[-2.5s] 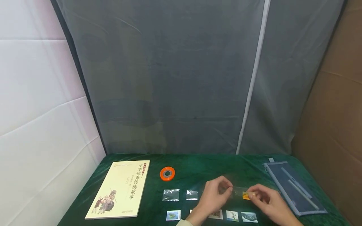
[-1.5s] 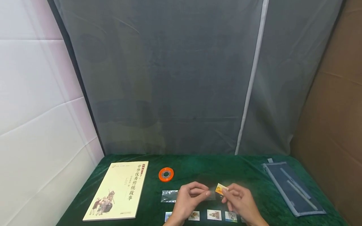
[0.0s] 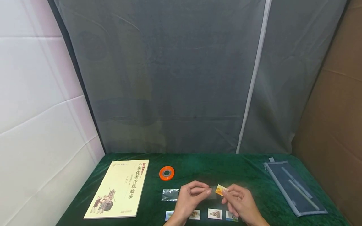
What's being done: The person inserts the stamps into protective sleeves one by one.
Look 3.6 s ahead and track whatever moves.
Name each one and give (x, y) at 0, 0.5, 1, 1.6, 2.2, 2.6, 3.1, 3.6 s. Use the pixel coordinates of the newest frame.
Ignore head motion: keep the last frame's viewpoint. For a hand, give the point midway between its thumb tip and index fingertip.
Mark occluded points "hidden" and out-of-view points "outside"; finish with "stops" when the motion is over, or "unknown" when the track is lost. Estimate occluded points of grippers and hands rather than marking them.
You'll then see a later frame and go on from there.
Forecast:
yellow-orange stamp: (222, 190) (221, 191) (220, 193) (218, 194) (217, 195) (216, 196) (216, 196) (220, 193)
clear plastic stamp sleeve: (212, 192) (212, 192) (214, 192) (215, 194) (216, 194) (215, 195) (215, 195) (220, 193)
left hand: (202, 187) (203, 188) (203, 189) (205, 192) (205, 192) (206, 192) (206, 192) (210, 187)

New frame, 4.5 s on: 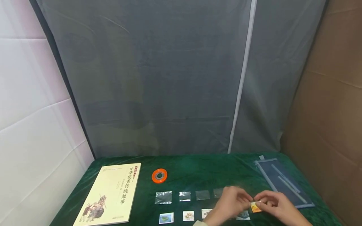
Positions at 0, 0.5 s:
right hand: (247, 198) (252, 206)

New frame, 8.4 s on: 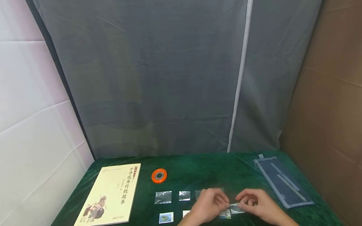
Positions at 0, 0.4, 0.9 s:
left hand: (221, 204) (227, 207) (223, 201)

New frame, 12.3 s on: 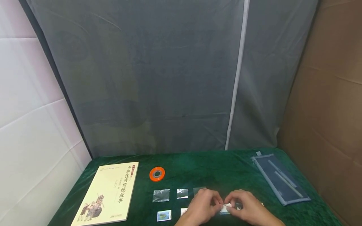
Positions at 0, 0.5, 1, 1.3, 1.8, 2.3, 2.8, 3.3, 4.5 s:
white stamp with brown figure: hidden hidden (206, 210) (206, 211) (206, 210) (203, 191) (208, 187) stops
left hand: (213, 205) (212, 204) (197, 191) (194, 191) (193, 190) (189, 182) stops
right hand: (216, 205) (214, 204) (204, 206) (197, 209) (199, 209) (195, 192) (201, 185) stops

